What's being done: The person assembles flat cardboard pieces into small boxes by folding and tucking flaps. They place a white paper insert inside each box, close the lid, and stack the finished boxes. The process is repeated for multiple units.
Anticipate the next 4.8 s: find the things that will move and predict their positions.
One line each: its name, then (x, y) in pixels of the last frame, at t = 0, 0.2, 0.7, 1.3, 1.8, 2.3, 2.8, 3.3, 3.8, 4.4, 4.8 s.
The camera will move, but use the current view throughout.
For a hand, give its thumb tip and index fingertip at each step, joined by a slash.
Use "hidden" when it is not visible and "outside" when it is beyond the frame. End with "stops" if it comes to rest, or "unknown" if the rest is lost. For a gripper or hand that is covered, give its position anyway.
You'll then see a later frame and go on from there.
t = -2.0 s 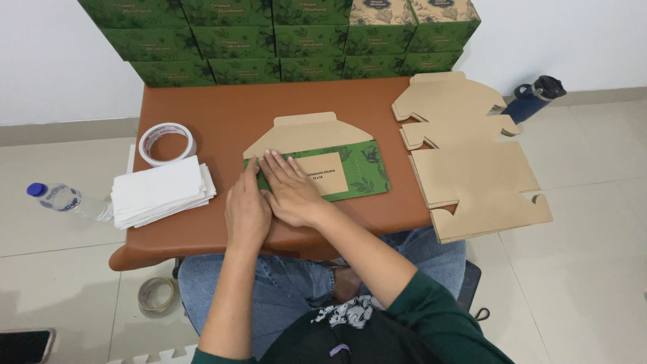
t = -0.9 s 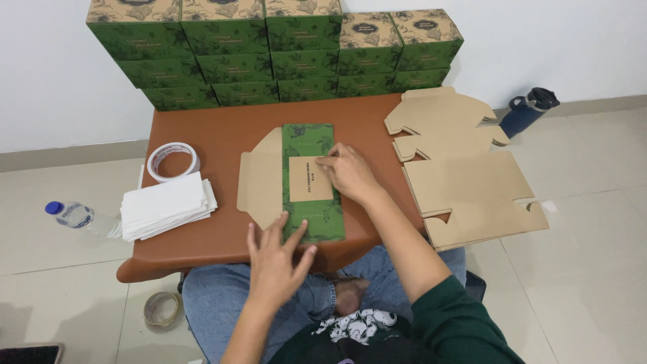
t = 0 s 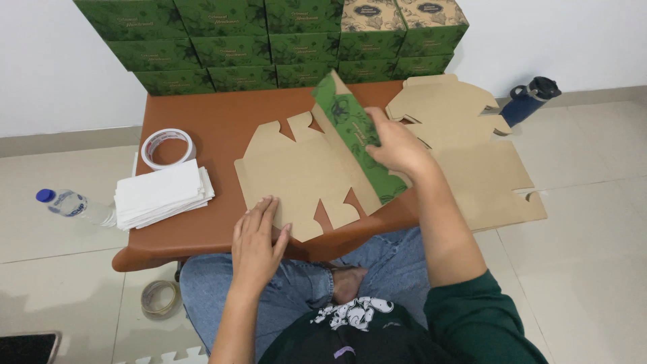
green and brown cardboard box: (318, 167) (325, 168) (316, 171) (347, 162) (342, 168) (342, 170) (340, 169) (341, 169) (339, 170) (316, 175) (315, 173)
left hand: (290, 224)/(276, 200) (284, 221)/(240, 195) (269, 214)/(240, 186) (353, 200)/(327, 153) (346, 182)/(327, 158) (328, 120)/(308, 99) (345, 197)/(330, 166) (363, 201)/(340, 168) (301, 184)/(289, 137) (267, 200)/(244, 175) (278, 180)/(251, 162)
right hand: (370, 150)/(367, 112) (386, 164)/(389, 125) (343, 203)/(335, 187) (379, 167)/(374, 139) (357, 187)/(353, 163) (355, 187)/(353, 164) (365, 179)/(367, 151) (377, 171)/(373, 147) (374, 172)/(370, 151) (364, 177)/(363, 158) (359, 177)/(359, 158)

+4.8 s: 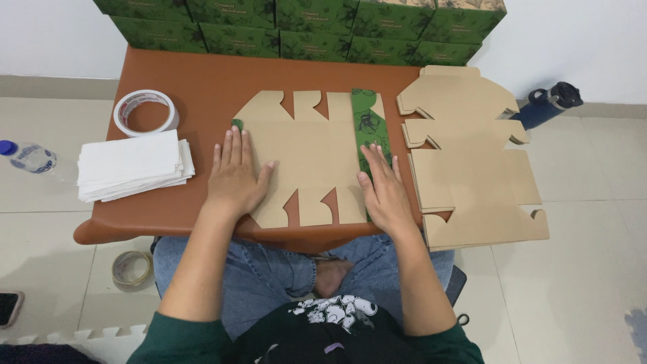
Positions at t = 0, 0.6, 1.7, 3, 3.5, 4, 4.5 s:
left hand: (270, 160)/(242, 136) (260, 145)/(235, 117) (299, 213)/(297, 193) (322, 196)/(332, 162) (307, 181)/(327, 174) (292, 174)/(321, 157) (228, 218)/(238, 190)
right hand: (360, 170)/(362, 148) (356, 182)/(358, 154) (392, 257)/(398, 200) (381, 198)/(394, 170) (365, 215)/(361, 192) (310, 204)/(306, 194) (304, 198)/(309, 195)

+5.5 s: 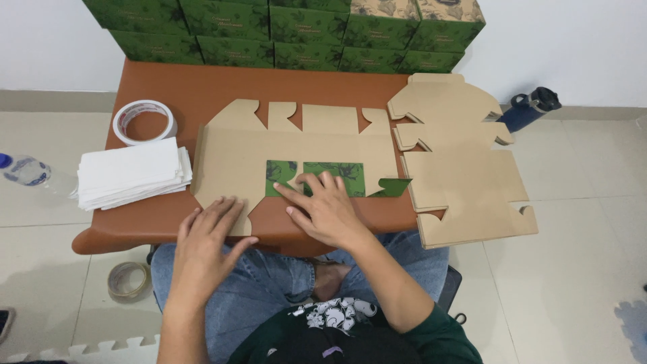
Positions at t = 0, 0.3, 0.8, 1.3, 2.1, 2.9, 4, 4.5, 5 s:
left hand: (256, 240)/(241, 205) (235, 213)/(231, 196) (260, 192)/(242, 174) (282, 187)/(250, 158) (274, 165)/(247, 141) (331, 197)/(304, 164) (338, 218)/(304, 167) (337, 219)/(301, 158) (337, 220)/(305, 170)
right hand: (290, 209)/(277, 188) (289, 208)/(277, 185) (288, 207)/(278, 186) (306, 215)/(297, 185) (348, 227)/(351, 207) (371, 211)/(392, 180) (344, 212)/(358, 189) (346, 214)/(338, 197) (348, 187)/(323, 167)

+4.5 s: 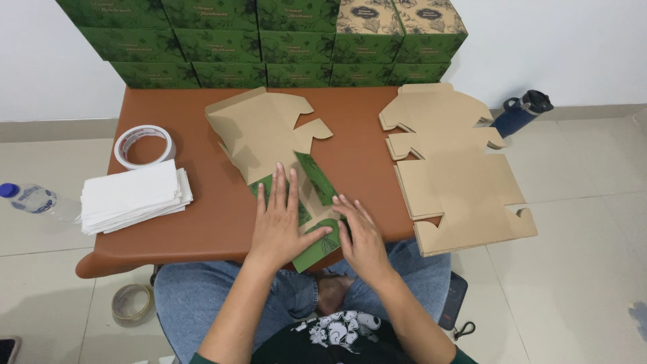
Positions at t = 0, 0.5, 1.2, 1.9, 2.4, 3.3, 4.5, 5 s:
left hand: (333, 228)/(293, 170) (333, 229)/(299, 181) (332, 229)/(298, 182) (331, 227)/(296, 182) (331, 228)/(296, 182) (333, 227)/(299, 180) (307, 201)/(292, 172) (300, 200)/(309, 184)
right hand: (341, 223)/(332, 206) (341, 196)/(315, 178) (318, 174)/(304, 143) (293, 145)/(291, 131) (293, 140)/(278, 120) (263, 133)/(267, 110) (381, 214)/(372, 191) (343, 263)/(358, 244)

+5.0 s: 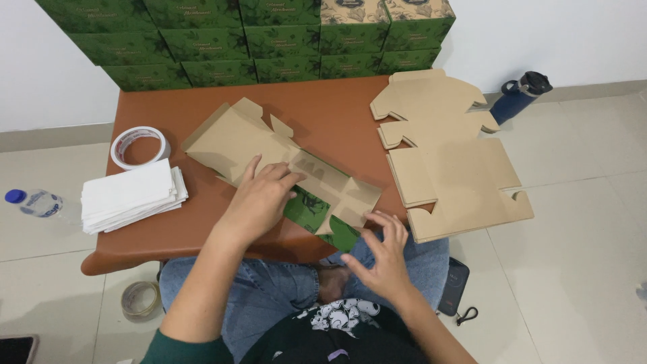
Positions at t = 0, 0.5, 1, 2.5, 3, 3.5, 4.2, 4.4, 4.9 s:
green and brown cardboard box: (285, 174) (278, 167) (277, 168) (304, 164) (289, 168) (290, 165) (296, 166) (294, 165) (298, 158)
left hand: (292, 195)/(301, 179) (296, 196)/(300, 201) (294, 195)/(299, 202) (258, 210)/(271, 211) (278, 232)/(273, 223) (280, 223)/(270, 230) (293, 210)/(287, 199) (291, 204)/(288, 202) (291, 204)/(287, 209)
right hand: (340, 255)/(354, 235) (336, 217)/(340, 217) (334, 216)/(336, 214) (386, 212)/(367, 215) (304, 201)/(295, 193) (300, 198)/(303, 203) (360, 172)/(346, 155) (357, 175)/(347, 176) (329, 185)/(321, 186)

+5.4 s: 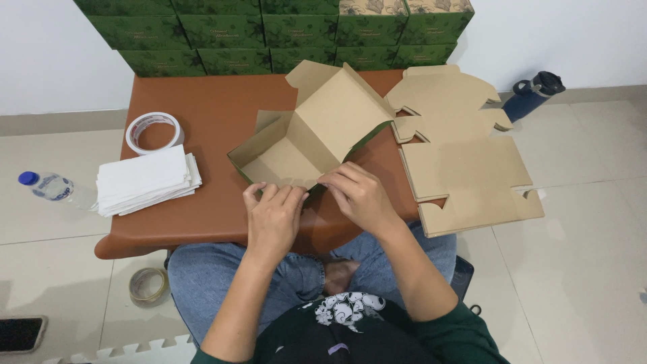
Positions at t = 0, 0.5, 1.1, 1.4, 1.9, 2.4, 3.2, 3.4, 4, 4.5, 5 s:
green and brown cardboard box: (311, 140) (313, 136) (314, 139) (316, 140) (310, 146) (299, 138) (298, 138) (298, 139) (306, 135) (304, 131) (300, 129)
left hand: (308, 192)/(304, 194) (312, 193)/(309, 196) (314, 191)/(311, 193) (315, 191)/(312, 194) (299, 211)/(306, 207) (309, 204)/(320, 198) (281, 176)/(281, 181) (284, 179)/(284, 183) (300, 188)/(310, 178) (218, 197)/(225, 174) (158, 201)/(159, 181)
right hand: (329, 176)/(322, 180) (333, 174)/(328, 182) (330, 183)/(329, 193) (327, 189)/(323, 194) (339, 189)/(333, 191) (315, 226)/(320, 184) (326, 198)/(321, 198) (324, 199)/(320, 198) (319, 196)/(316, 191) (262, 198)/(262, 174) (173, 177)/(157, 165)

